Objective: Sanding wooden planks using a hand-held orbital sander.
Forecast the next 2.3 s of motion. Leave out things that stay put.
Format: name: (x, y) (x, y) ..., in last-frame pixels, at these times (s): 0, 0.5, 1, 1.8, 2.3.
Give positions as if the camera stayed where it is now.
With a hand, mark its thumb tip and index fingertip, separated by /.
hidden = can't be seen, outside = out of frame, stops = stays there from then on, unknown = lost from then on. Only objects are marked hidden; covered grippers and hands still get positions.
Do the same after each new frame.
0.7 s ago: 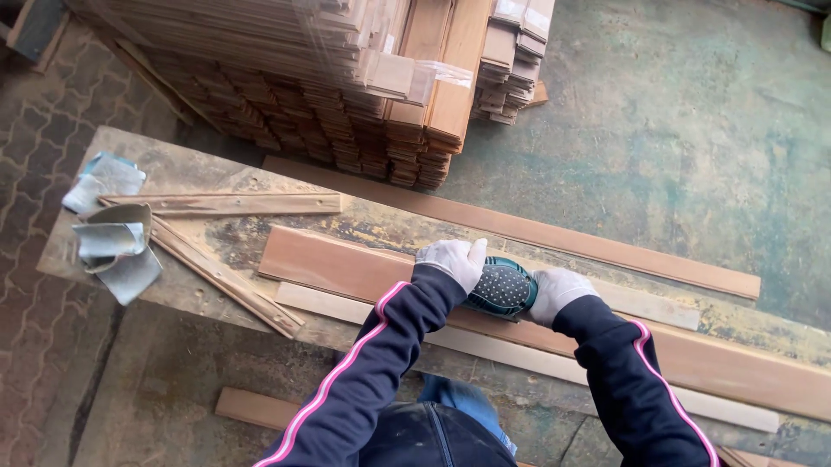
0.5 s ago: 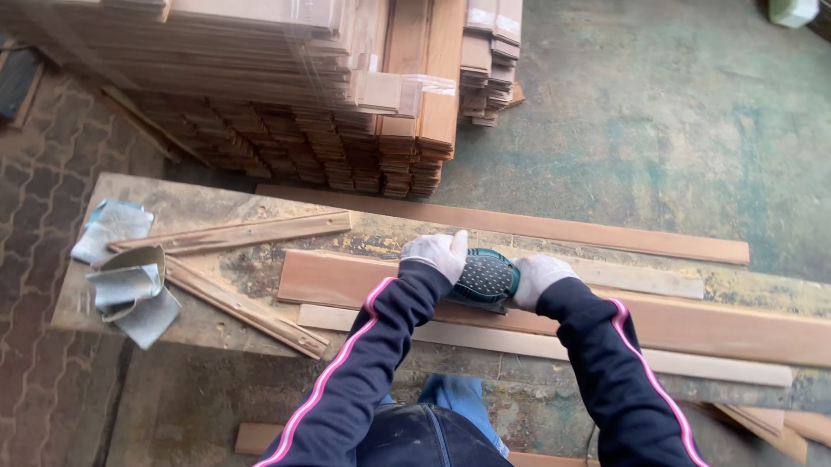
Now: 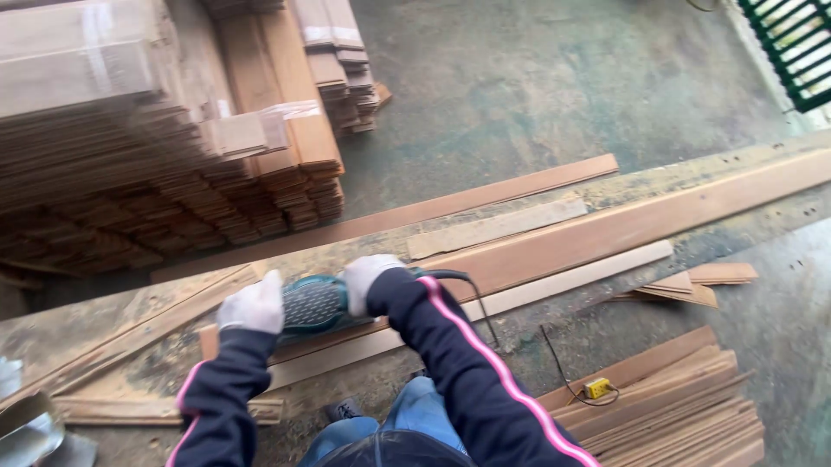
teal orbital sander: (313, 305) (337, 311) (435, 287) (508, 263) (540, 247)
left hand: (275, 286)/(276, 281) (295, 279)/(294, 299) (398, 266)/(396, 262) (474, 233)/(470, 253) (506, 219)/(500, 241)
right hand: (360, 304)/(359, 297) (389, 312)/(389, 303) (474, 295)/(464, 285) (527, 270)/(530, 258) (556, 261)/(558, 247)

